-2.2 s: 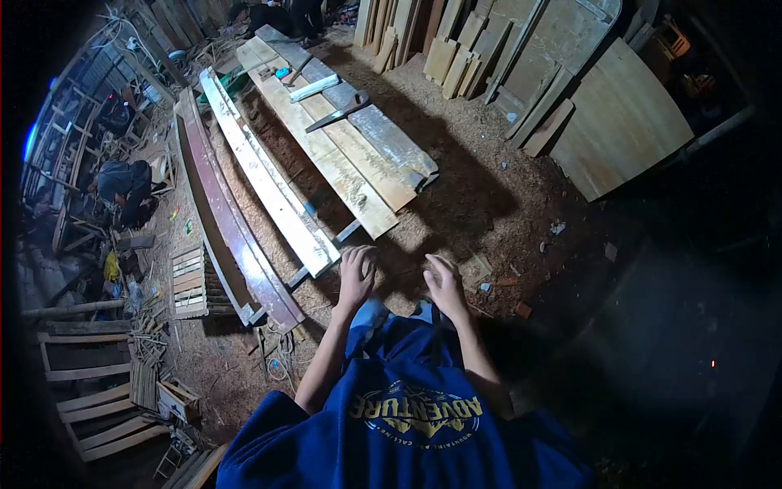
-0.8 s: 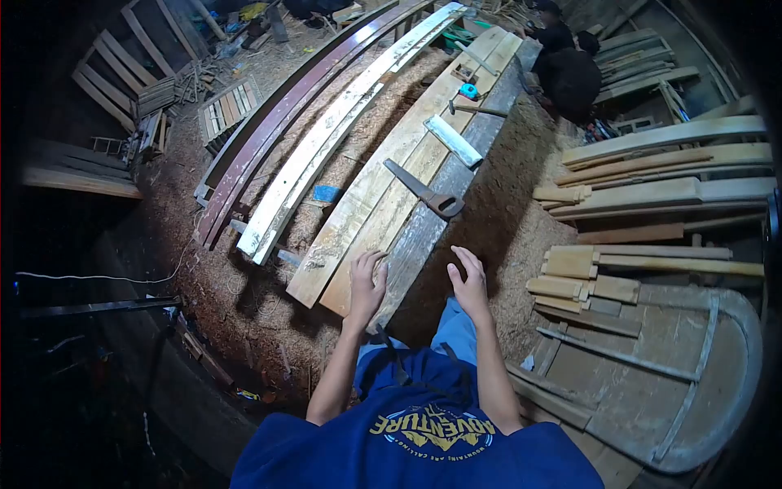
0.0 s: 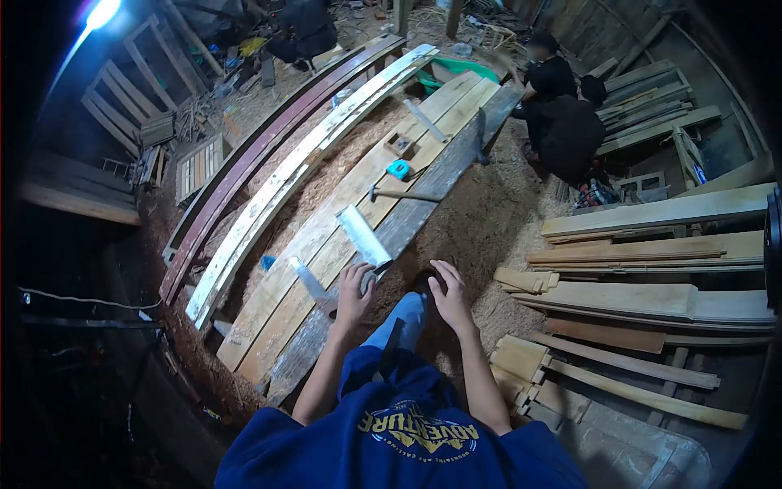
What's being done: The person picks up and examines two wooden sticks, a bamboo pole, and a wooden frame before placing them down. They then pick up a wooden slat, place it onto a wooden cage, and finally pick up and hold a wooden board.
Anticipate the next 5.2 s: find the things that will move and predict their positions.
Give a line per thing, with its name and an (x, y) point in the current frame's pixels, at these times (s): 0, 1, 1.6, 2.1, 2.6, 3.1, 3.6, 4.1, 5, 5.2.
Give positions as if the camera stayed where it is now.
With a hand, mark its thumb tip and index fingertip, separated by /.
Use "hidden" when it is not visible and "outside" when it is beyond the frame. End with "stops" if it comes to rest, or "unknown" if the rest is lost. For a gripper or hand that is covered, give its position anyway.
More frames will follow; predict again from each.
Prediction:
hammer with wooden handle: (403, 196) (403, 196) (403, 196) (403, 196) (403, 196) (403, 196) (403, 196) (384, 190) (398, 159) (401, 146)
dark machete: (480, 134) (480, 134) (480, 134) (480, 134) (480, 134) (479, 130) (455, 123) (448, 131) stops
left hand: (374, 277)/(373, 266) (458, 150)/(455, 141) (452, 127)/(446, 120) (438, 155)/(429, 152) (440, 154)/(430, 149) (452, 142)/(443, 134) (413, 155)/(400, 145) (405, 168)/(387, 164) (414, 160)/(406, 155) (415, 150)/(410, 144)
right hand: (432, 278)/(434, 261) (487, 154)/(486, 143) (484, 121)/(478, 114) (455, 145)/(446, 139) (459, 143)/(452, 138) (472, 146)/(465, 128) (459, 142)/(446, 127) (434, 146)/(423, 135) (428, 152)/(421, 144) (433, 140)/(428, 131)

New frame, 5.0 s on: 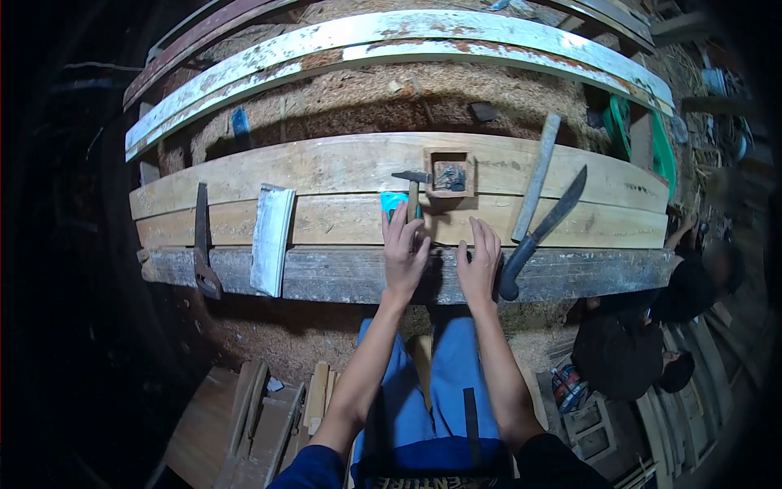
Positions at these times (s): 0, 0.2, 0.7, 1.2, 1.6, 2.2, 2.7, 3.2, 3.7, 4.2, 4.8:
hammer with wooden handle: (413, 202) (447, 183) (450, 184) (440, 220) stops
long grey wooden stick: (536, 177) (536, 177) (537, 176) (457, 182) (357, 211) (350, 207) (383, 213) (116, 309) (141, 392) (146, 399) (103, 355)
short white wooden moulding: (271, 241) (271, 241) (271, 241) (271, 241) (271, 241) (284, 250) (306, 256) (211, 377) (142, 416) (146, 414) (105, 366)
left hand: (424, 238)/(420, 222) (453, 217)/(456, 203) (455, 223)/(460, 202) (399, 251)/(395, 230) (300, 255)/(282, 236) (296, 270)/(271, 236) (321, 291)/(301, 249) (224, 405)/(200, 376) (153, 421)/(138, 415) (151, 422)/(144, 415) (106, 371)/(98, 365)
right hand: (463, 242)/(473, 218) (498, 234)/(512, 212) (517, 227)/(538, 203) (445, 264)/(462, 229) (349, 276)/(354, 245) (332, 259)/(346, 233) (377, 300)/(395, 262) (204, 452)/(121, 430) (146, 427)/(130, 418) (144, 413)/(133, 405) (101, 358)/(96, 354)

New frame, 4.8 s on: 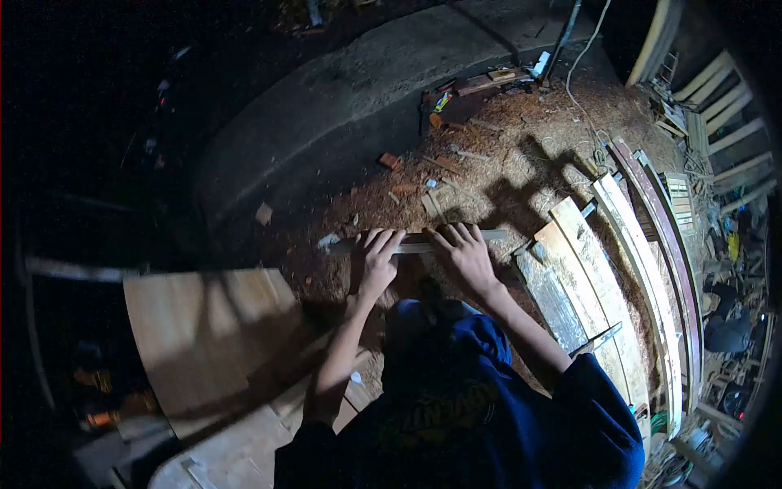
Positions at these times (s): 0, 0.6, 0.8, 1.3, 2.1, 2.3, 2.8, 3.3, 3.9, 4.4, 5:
long grey wooden stick: (422, 238) (518, 130) (542, 129) (623, 94) (661, 66) (666, 63) (686, 77) (700, 78) (701, 72) (703, 73) (699, 67)
short white wooden moulding: (397, 246) (484, 145) (506, 146) (576, 108) (629, 93) (634, 90) (655, 96) (670, 96) (670, 89) stops
left hand: (388, 253)/(402, 233) (490, 109)/(512, 107) (523, 108)/(542, 110) (612, 75)/(628, 81) (652, 49)/(661, 53) (656, 48)/(665, 51) (681, 67)/(687, 69) (696, 70)/(701, 71) (698, 64)/(702, 66) (700, 66)/(704, 67) (696, 60)/(700, 61)
right hand: (445, 257)/(434, 231) (518, 136)/(529, 121) (542, 136)/(552, 125) (627, 95)/(634, 91) (663, 64)/(667, 62) (668, 61)/(673, 59) (688, 77)/(691, 75) (702, 78)/(705, 77) (701, 71)/(703, 71) (704, 71)/(706, 71) (699, 67)/(701, 66)

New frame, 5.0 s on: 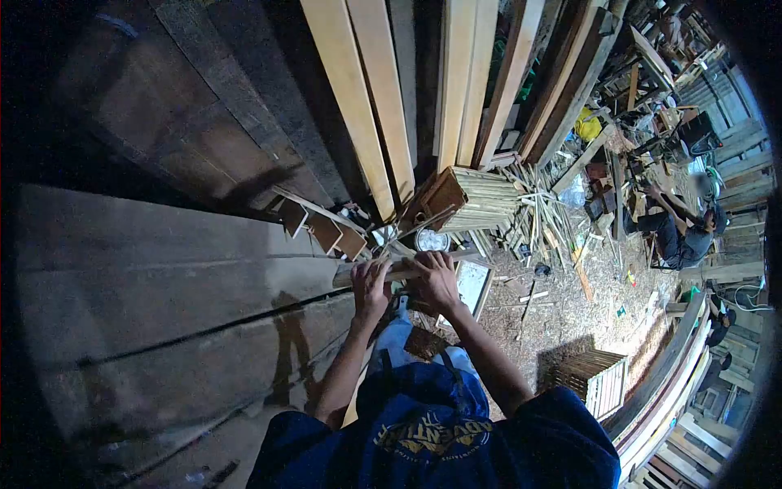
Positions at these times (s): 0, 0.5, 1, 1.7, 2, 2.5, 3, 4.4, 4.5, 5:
long grey wooden stick: (409, 263) (374, 194) (377, 214) hidden hidden hidden hidden hidden hidden hidden
short white wooden moulding: (397, 271) (383, 230) (386, 244) (386, 244) (386, 244) (386, 244) hidden hidden hidden hidden
left hand: (386, 279)/(389, 261) (355, 221)/(346, 201) (377, 275)/(376, 265) (510, 357)/(510, 347) (553, 397)/(558, 390) (585, 417)/(590, 412) (611, 425)/(615, 424) (573, 460)/(577, 460) (565, 454)/(569, 455) (532, 410)/(540, 412)
right hand: (418, 278)/(409, 257) (386, 216)/(383, 188) (422, 278)/(424, 257) (530, 371)/(542, 358) (566, 410)/(578, 402) (571, 441)/(586, 436) (597, 441)/(603, 441) (563, 484)/(569, 485) (558, 474)/(567, 474) (525, 414)/(536, 415)

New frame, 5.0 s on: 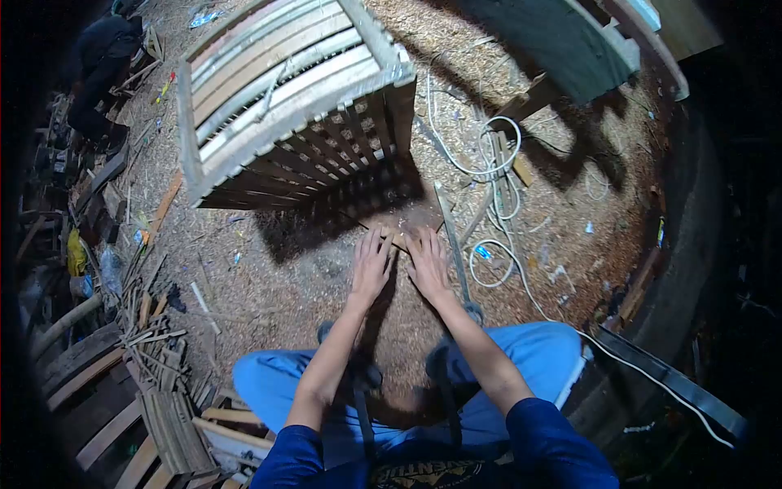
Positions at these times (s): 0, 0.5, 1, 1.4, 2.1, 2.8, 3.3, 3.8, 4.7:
brown rectangular wooden board: (397, 215) (399, 207) (412, 190) (451, 269) hidden hidden hidden outside outside
left hand: (391, 258)/(391, 231) (391, 244)/(395, 220) (402, 225)/(403, 205) (435, 293)/(432, 256) unknown
right hand: (410, 265)/(406, 233) (414, 249)/(410, 231) (436, 225)/(432, 214) (504, 275)/(492, 247) unknown

